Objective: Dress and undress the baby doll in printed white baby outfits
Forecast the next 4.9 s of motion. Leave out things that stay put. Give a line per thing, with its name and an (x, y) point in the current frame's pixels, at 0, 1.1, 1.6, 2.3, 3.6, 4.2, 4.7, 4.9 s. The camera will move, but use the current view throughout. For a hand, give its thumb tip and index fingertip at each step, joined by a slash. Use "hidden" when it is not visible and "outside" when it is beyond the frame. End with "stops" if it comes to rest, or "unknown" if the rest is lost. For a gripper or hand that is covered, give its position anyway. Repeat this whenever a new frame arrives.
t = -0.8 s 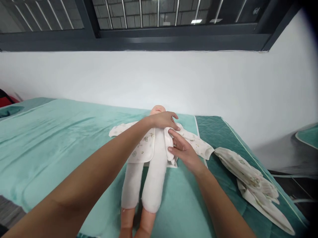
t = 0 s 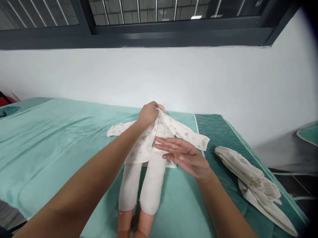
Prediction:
printed white baby shirt: (158, 134) (149, 137) (152, 139) (152, 141) (154, 139) stops
left hand: (156, 111)/(159, 109) (131, 136)/(134, 137) (130, 137)/(134, 136) (123, 139)/(122, 129) (111, 137)/(114, 129) (103, 135)/(110, 128) (102, 134)/(108, 128) (101, 134)/(106, 128)
right hand: (177, 154)/(164, 139) (156, 161)/(145, 150) (160, 168)/(153, 158) (149, 130)/(151, 119) (179, 132)/(179, 125) (201, 141)/(205, 138) (205, 141)/(206, 137) (211, 142)/(213, 133)

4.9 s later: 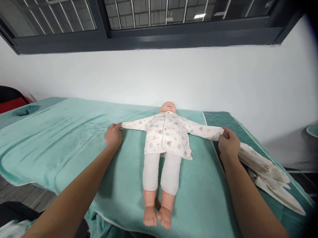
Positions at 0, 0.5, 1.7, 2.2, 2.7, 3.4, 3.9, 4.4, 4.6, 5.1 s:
left hand: (118, 128)/(121, 124) (119, 130)/(123, 126) (120, 129)/(123, 126) (120, 129)/(123, 126) (120, 129)/(123, 126) (121, 129)/(124, 126) (127, 141)/(133, 132) (143, 154)/(146, 144) (141, 155)/(143, 146) (141, 155)/(143, 147)
right hand: (221, 135)/(222, 127) (214, 135)/(221, 129) (160, 150)/(155, 149) (164, 158)/(157, 152) (172, 161)/(167, 158) (177, 170)/(178, 155) (184, 162)/(184, 150) (187, 160)/(191, 154) (186, 160)/(188, 154) (187, 163)/(190, 152)

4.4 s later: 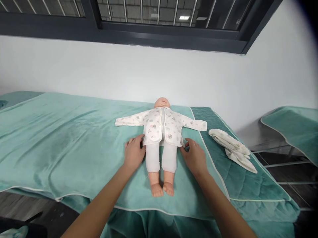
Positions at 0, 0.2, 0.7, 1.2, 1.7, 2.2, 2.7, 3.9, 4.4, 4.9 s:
baby doll: (162, 133) (162, 133) (162, 133) (162, 133) (162, 133) (162, 133) (162, 133) (164, 120) stops
printed white baby shirt: (162, 126) (162, 126) (162, 126) (163, 123) (163, 127) (163, 127) (162, 126) (164, 112) (164, 115) (164, 116)
left hand: (143, 144)/(144, 136) (141, 145)/(143, 137) (142, 144)/(144, 137) (150, 137)/(151, 135) (129, 140)/(125, 140) (158, 177)/(161, 167) (144, 133)/(142, 134) (158, 111)/(155, 109) (144, 114)/(143, 114) (131, 115)/(130, 113)
right hand: (181, 146)/(184, 141) (181, 146)/(182, 141) (182, 147)/(184, 139) (174, 135)/(174, 137) (206, 150)/(204, 151) (231, 148)/(235, 143) (181, 136)/(184, 134) (177, 113)/(177, 112) (184, 114)/(182, 116) (198, 118)/(204, 117)

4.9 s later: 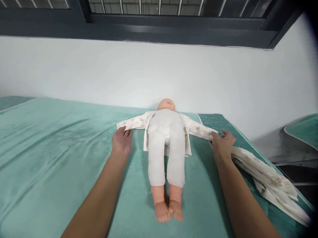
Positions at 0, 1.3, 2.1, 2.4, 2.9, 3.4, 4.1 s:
left hand: (126, 127)/(124, 125) (121, 128)/(111, 124) (150, 129)/(149, 133) (148, 128)/(150, 130) (150, 129)/(149, 131) (149, 128)/(145, 124) (150, 130)/(145, 119)
right hand: (212, 131)/(219, 130) (214, 132)/(219, 125) (188, 133)/(187, 132) (190, 133)/(189, 135) (187, 134)/(187, 134) (187, 135)/(188, 132) (194, 134)/(195, 123)

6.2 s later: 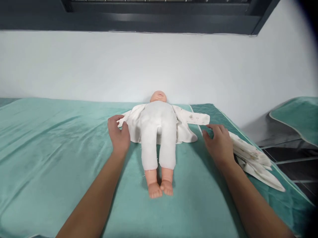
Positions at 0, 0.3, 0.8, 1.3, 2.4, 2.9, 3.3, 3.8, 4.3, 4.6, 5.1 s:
printed white baby shirt: (158, 122) (133, 122) stops
printed white baby pants: (253, 159) (253, 159) (273, 178) hidden hidden outside outside outside (154, 224) (155, 207) (153, 215)
left hand: (125, 124)/(124, 118) (130, 153)/(133, 148) (139, 169)/(148, 152) unknown
right hand: (204, 131)/(205, 126) (253, 159)/(256, 155) (262, 142)/(249, 145) unknown

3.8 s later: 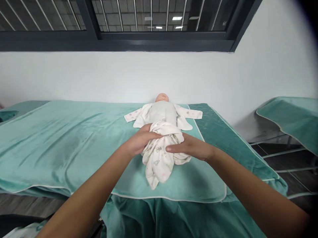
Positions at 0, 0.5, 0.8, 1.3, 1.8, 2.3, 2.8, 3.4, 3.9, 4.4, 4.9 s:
printed white baby pants: (163, 152) (164, 153) (163, 158) (162, 163) (167, 162) (167, 148) (169, 138) (167, 133) (163, 131) stops
left hand: (166, 135)/(168, 129) (167, 138)/(167, 133) (167, 141)/(164, 143) (170, 152)/(171, 150) (177, 151)/(178, 145) (173, 133)/(173, 130) (173, 124)/(173, 123) (168, 120)/(169, 117) (162, 119)/(163, 118) (161, 118)/(159, 119) (165, 122)/(164, 119)
right hand: (169, 145)/(160, 140) (174, 133)/(167, 129) (172, 146)/(170, 142) (173, 149)/(172, 146) (180, 146)/(174, 142) (181, 136)/(178, 132) (182, 125)/(178, 122) (178, 124)/(179, 121) (162, 122)/(164, 120) (165, 120)/(164, 118) (167, 114)/(164, 113)

